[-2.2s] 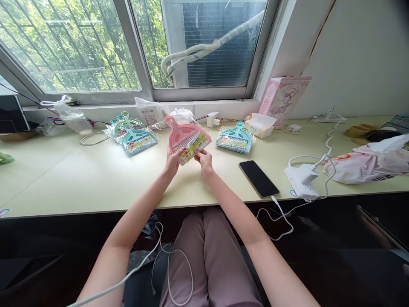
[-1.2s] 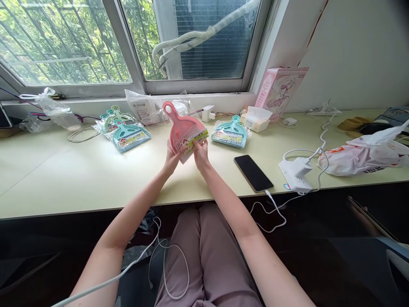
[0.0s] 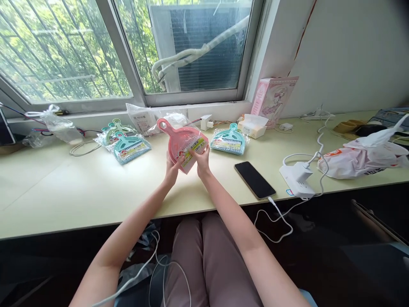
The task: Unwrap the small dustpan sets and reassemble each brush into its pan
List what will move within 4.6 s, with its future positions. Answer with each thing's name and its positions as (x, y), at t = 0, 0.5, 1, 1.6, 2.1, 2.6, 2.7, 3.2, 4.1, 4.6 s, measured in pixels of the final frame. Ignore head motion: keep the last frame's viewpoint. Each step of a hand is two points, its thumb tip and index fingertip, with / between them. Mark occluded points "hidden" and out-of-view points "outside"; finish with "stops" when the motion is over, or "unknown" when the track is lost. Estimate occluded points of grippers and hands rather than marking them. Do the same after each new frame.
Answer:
pink dustpan and brush set: (185, 145) (190, 148) (191, 147) (190, 144) (196, 140) (191, 143) (190, 144) (192, 144) (195, 143) (193, 146)
left hand: (185, 158)/(177, 148) (189, 162)/(181, 148) (189, 164)/(181, 148) (183, 158)/(189, 152) (195, 154)/(196, 150) (188, 151)/(187, 147) (187, 152)/(187, 149) (191, 154)/(188, 152) (197, 158)/(197, 154) (193, 159)/(193, 153)
right hand: (189, 150)/(202, 143) (204, 145)/(207, 145) (206, 141)/(203, 143) (199, 146)/(210, 138) (202, 142)/(222, 133) (197, 145)/(212, 133) (196, 146)/(209, 131) (198, 146)/(208, 129) (205, 148)/(219, 140) (201, 151)/(214, 140)

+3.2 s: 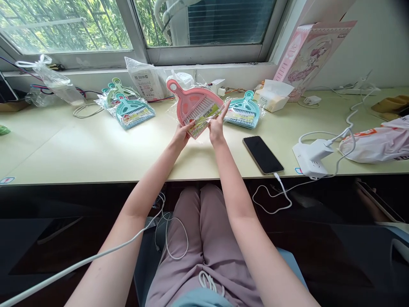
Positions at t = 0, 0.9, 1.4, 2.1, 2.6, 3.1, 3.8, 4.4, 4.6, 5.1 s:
pink dustpan and brush set: (197, 108) (201, 109) (198, 112) (198, 116) (195, 117) (162, 120) (162, 121) (172, 134) (172, 135) (178, 134)
left hand: (196, 121)/(192, 118) (202, 126)/(202, 122) (197, 127)/(198, 121) (198, 129)/(195, 122) (196, 130)/(192, 120) (161, 132)/(158, 126) (158, 134)/(159, 131) (166, 147)/(168, 142) (167, 150)/(170, 142) (168, 153)/(169, 137)
right hand: (204, 112)/(218, 91) (212, 115)/(229, 107) (207, 118)/(222, 107) (211, 124)/(226, 117) (210, 123)/(224, 117) (198, 124)/(196, 109) (188, 128)/(187, 131) (195, 135)/(192, 137) (196, 135)/(194, 136) (195, 138)/(193, 132)

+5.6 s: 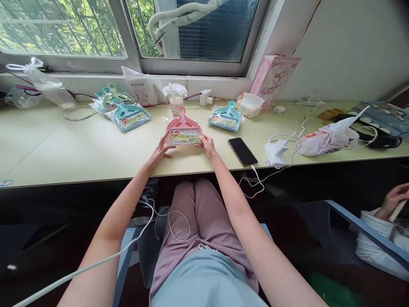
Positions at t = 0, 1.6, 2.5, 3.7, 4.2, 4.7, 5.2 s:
pink dustpan and brush set: (183, 130) (188, 128) (204, 119) (223, 117) stops
teal dustpan: (132, 117) (132, 117) (132, 117) (132, 117) (132, 117) (137, 122) (166, 130)
teal hand brush: (130, 114) (130, 114) (130, 114) (130, 114) (130, 114) (136, 117) (164, 125)
colorful paper label: (134, 120) (134, 120) (134, 120) (134, 120) (134, 120) (140, 125) (168, 134)
clear plastic wrapper: (132, 119) (132, 119) (132, 119) (132, 119) (132, 119) (138, 122) (166, 131)
left hand: (174, 146)/(168, 130) (181, 135)/(183, 131) (155, 123)/(162, 124) (138, 127)/(130, 125) (124, 123)/(114, 124) (136, 130)/(133, 126) (157, 129)/(160, 128)
right hand: (198, 135)/(197, 136) (204, 129)/(200, 133) (207, 132)/(207, 133) (192, 140)/(187, 139) (186, 132)/(180, 133) (183, 131)/(178, 131) (180, 132)/(174, 132)

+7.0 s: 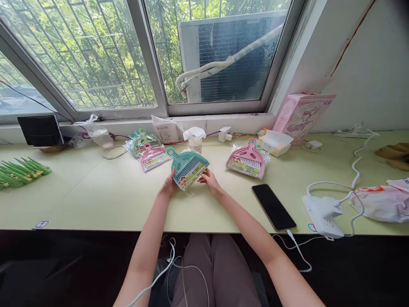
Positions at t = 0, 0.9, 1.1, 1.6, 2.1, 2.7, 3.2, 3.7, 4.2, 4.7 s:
teal dustpan: (189, 167) (193, 168) (194, 168) (194, 173) (194, 174) (193, 171) (171, 165) (207, 172) (196, 172) (176, 164)
teal hand brush: (187, 165) (192, 167) (192, 167) (192, 172) (192, 173) (192, 170) (171, 165) (212, 175) (201, 170) (232, 183)
colorful paper label: (191, 175) (196, 177) (196, 177) (198, 179) (199, 180) (200, 180) (212, 175) (209, 177) (206, 180) (199, 186)
clear plastic wrapper: (189, 170) (193, 172) (193, 171) (186, 172) (135, 173) (143, 176) stops
left hand: (177, 168)/(182, 167) (183, 172)/(187, 171) (184, 173)/(188, 171) (175, 168)/(182, 167) (134, 175)/(140, 173) (185, 169)/(186, 170) (160, 169)/(165, 169) (201, 186)/(202, 174) (195, 181)/(193, 171) (161, 166)/(164, 167)
right hand: (199, 172)/(199, 170) (202, 178)/(202, 170) (203, 177)/(203, 171) (204, 176)/(205, 171) (207, 176)/(207, 171) (204, 177)/(205, 172) (218, 170)/(219, 163) (204, 175)/(208, 168) (197, 177)/(198, 172) (227, 173)/(232, 180)

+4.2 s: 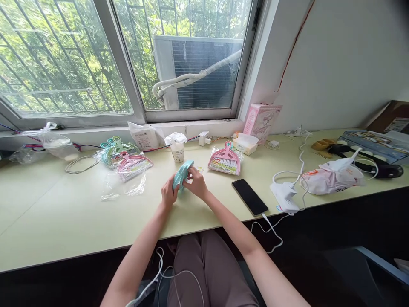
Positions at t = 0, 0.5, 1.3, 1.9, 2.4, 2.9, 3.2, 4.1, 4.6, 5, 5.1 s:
teal dustpan: (181, 176) (160, 170) (177, 192) (178, 188) (178, 187) (180, 187) (180, 186) (173, 173) (168, 174) (173, 172) (173, 171)
teal hand brush: (186, 173) (215, 181) (211, 193) (179, 185) (178, 183) (180, 184) (180, 183) (173, 172) (167, 173) (171, 171) (170, 170)
colorful paper label: (194, 178) (191, 179) (191, 179) (191, 179) (191, 179) (191, 179) (191, 179) (207, 226) (189, 167) (179, 177) (179, 176)
left hand: (181, 184)/(178, 175) (144, 173)/(147, 174) (171, 185)/(168, 183) (171, 180)/(174, 178) (173, 179)/(175, 176) (175, 178)/(177, 177) (175, 179)/(176, 176) (168, 176)/(166, 171) (167, 175)/(162, 172) (168, 175)/(167, 172) (165, 173)/(167, 171)
right hand: (183, 180)/(184, 175) (211, 172)/(216, 177) (215, 183)/(215, 180) (185, 176)/(185, 174) (184, 175)/(185, 180) (183, 176)/(190, 182) (187, 172)/(189, 180) (215, 237)/(204, 226) (193, 169)/(185, 161) (169, 185)/(169, 176) (170, 183)/(168, 176)

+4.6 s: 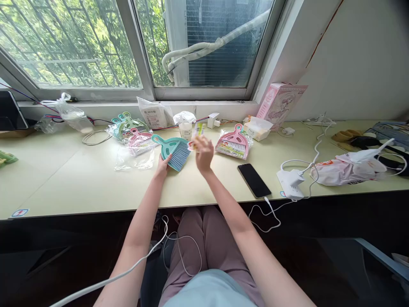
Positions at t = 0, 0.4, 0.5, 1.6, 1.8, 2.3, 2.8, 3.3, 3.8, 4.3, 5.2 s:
teal dustpan: (174, 152) (180, 151) (179, 149) (181, 148) (183, 150) (185, 149) (184, 154) (184, 158) (179, 157) (181, 153) (182, 145)
teal hand brush: (174, 151) (177, 149) (177, 148) (179, 146) (181, 148) (183, 147) (182, 152) (182, 157) (177, 156) (179, 151) (181, 143)
colorful paper label: (196, 136) (185, 152) (186, 151) (183, 151) (183, 153) (185, 152) (187, 154) (191, 154) (184, 154) (182, 153) (185, 149)
clear plastic wrapper: (135, 159) (135, 159) (135, 159) (135, 159) (135, 159) (137, 167) (151, 162) (153, 153) (159, 149) (165, 142) (177, 137)
left hand: (174, 153)/(168, 150) (174, 152)/(174, 150) (172, 150)/(173, 149) (176, 154)/(170, 143) (160, 150)/(147, 144) (154, 160)/(153, 155) (163, 159)/(161, 154) (156, 158)/(158, 157) (163, 154)/(163, 151) (169, 152)/(170, 146) (172, 147)/(169, 143)
right hand: (199, 148)/(191, 140) (175, 162)/(175, 154) (176, 161)/(175, 153) (188, 153)/(191, 151) (189, 154)/(191, 152) (192, 154)/(193, 151) (192, 156)/(192, 153) (196, 159)/(195, 155) (187, 157)/(188, 154) (184, 155)/(187, 153) (186, 153)/(190, 152)

